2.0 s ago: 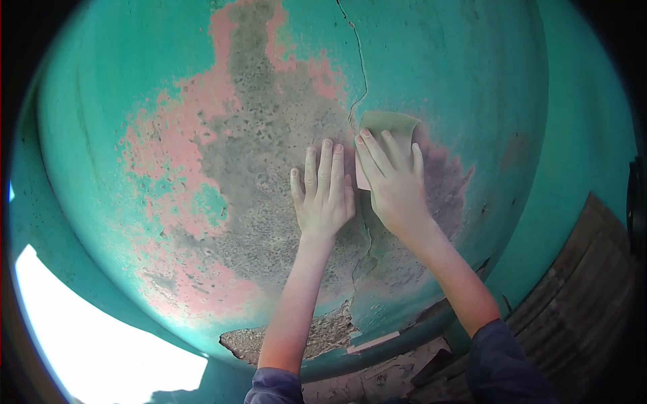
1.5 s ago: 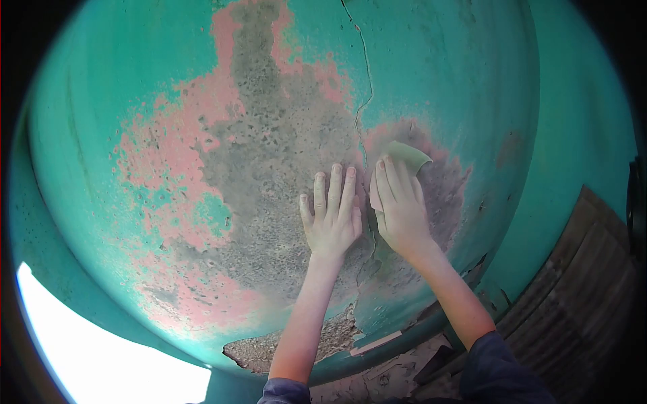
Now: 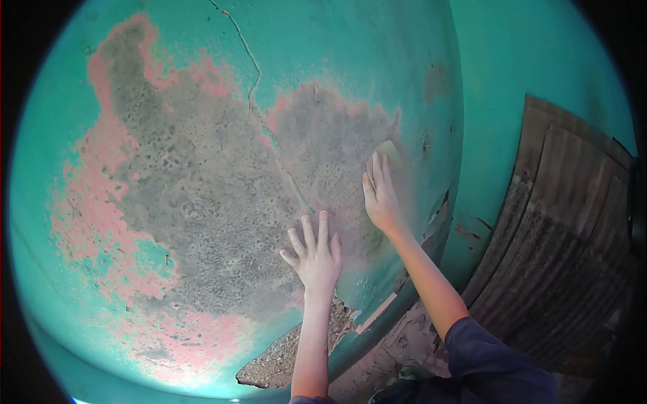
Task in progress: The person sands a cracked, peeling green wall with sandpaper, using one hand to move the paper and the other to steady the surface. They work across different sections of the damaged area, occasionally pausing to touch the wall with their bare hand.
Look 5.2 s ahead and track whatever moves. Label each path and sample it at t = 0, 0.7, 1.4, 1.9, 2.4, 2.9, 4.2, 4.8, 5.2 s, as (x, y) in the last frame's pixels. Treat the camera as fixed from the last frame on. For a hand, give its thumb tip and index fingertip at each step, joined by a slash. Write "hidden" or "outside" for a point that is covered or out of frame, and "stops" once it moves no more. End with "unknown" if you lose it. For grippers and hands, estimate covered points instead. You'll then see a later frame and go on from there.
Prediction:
pale green sandpaper sheet: (385, 167) (368, 227) (317, 245) (284, 255) (252, 259) (225, 289) (126, 292) (163, 302) (158, 315)
left hand: (339, 241)/(323, 215) (337, 239)/(315, 218) (291, 300)/(268, 286) (239, 322)/(214, 312) (251, 328)/(225, 315) (250, 334)/(216, 321) (160, 297)/(117, 280) (191, 311)/(153, 290) (187, 317)/(149, 302)
right hand: (361, 186)/(372, 160) (352, 249)/(358, 223) (304, 266)/(306, 240) (276, 275)/(266, 247) (247, 286)/(233, 264) (232, 314)/(210, 295) (195, 277)/(168, 275) (180, 282)/(155, 273) (178, 282)/(157, 272)

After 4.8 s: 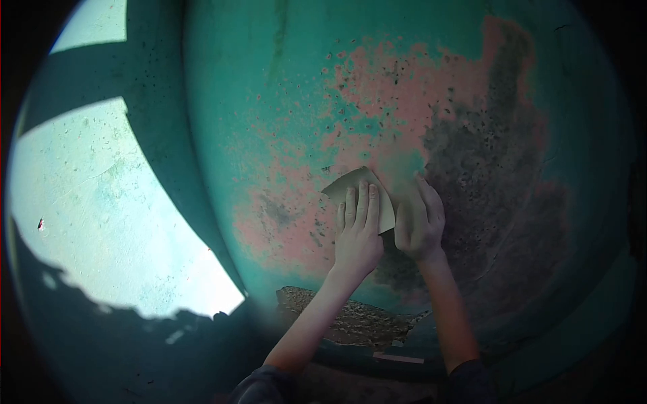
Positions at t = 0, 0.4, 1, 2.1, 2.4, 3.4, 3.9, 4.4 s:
pale green sandpaper sheet: (360, 199) (339, 200) hidden (285, 246) (272, 234) (380, 265) (397, 266) (395, 258)
left hand: (369, 227)/(369, 185) (358, 226)/(350, 187) unknown
right hand: (407, 206)/(409, 184) (404, 204)/(408, 184) (387, 196)/(395, 176) (387, 214)/(393, 191) (387, 219)/(392, 196) (387, 282)/(397, 268) (362, 278)/(382, 254) (371, 265)/(381, 243)

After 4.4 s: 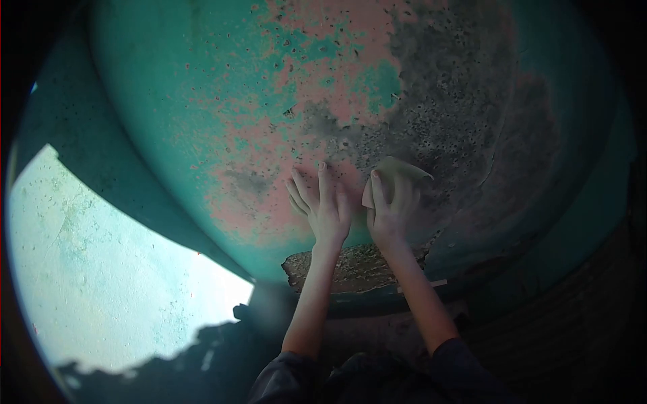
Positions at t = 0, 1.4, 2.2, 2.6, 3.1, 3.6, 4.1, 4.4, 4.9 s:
pale green sandpaper sheet: (393, 186) (388, 176) (378, 172) (378, 167) (376, 153) (428, 199) (432, 196) (443, 178) (467, 200)
right hand: (370, 201)/(373, 174) (365, 194)/(365, 163) (356, 195)/(352, 165) (356, 191)/(354, 159) (354, 179)/(352, 146) (403, 210)/(416, 185) (413, 206)/(426, 177) (422, 194)/(437, 163) (448, 210)/(464, 185)

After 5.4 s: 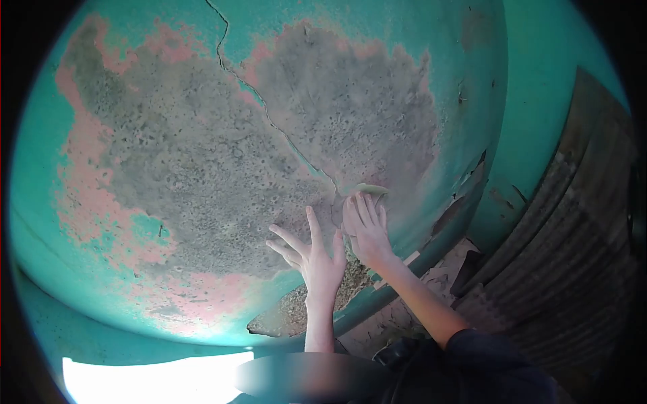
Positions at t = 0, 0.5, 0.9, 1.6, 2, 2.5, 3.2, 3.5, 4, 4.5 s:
pale green sandpaper sheet: (364, 208) (369, 195) (374, 200) (377, 198) (372, 198) (378, 193) (356, 186) (346, 195) (337, 190) (337, 188)
right hand: (354, 229)/(352, 199) (358, 217)/(355, 185) (368, 220)/(359, 192) (371, 220)/(361, 192) (365, 218)/(358, 190) (370, 211)/(360, 183) (345, 209)/(334, 179) (334, 218)/(324, 187) (315, 210)/(320, 175) (317, 209)/(319, 172)

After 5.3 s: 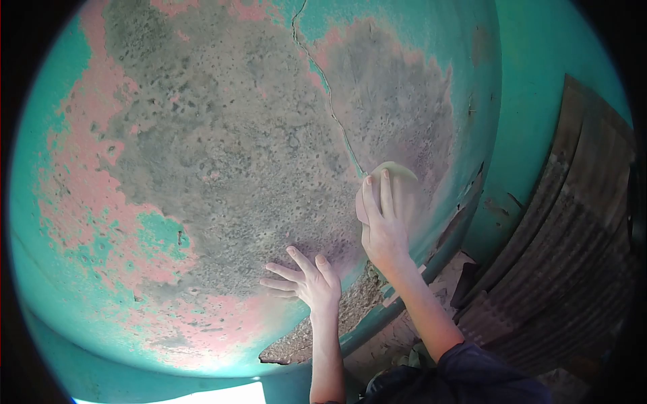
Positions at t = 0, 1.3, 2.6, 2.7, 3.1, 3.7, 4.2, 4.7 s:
pale green sandpaper sheet: (385, 193) (368, 152) (390, 126) (383, 83) (371, 44) (373, 51) (377, 54) (380, 58)
left hand: (319, 258)/(285, 246) (323, 256)/(289, 244) (325, 250)/(287, 240) (341, 234)/(304, 213) (351, 156)/(327, 123) (349, 160)/(329, 125) (347, 165)/(329, 132) (346, 167)/(330, 134)
right hand: (369, 216)/(367, 179) (351, 190)/(347, 138) (376, 168)/(377, 114) (369, 123)/(364, 64) (361, 92)/(348, 34) (363, 88)/(344, 38) unknown

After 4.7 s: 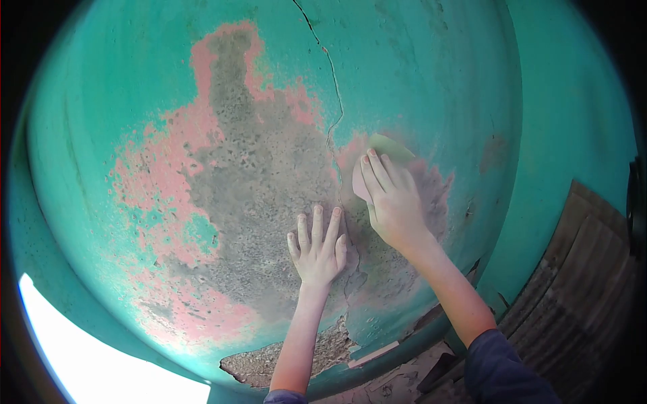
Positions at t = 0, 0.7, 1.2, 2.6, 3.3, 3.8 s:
pale green sandpaper sheet: (382, 168) (381, 154) (384, 154) (380, 151) (381, 161) (365, 171)
right hand: (373, 195)/(368, 158) (374, 185)/(366, 148) (376, 180)/(369, 143) (372, 181)/(365, 146) (372, 191)/(363, 157) (366, 196)/(350, 165)

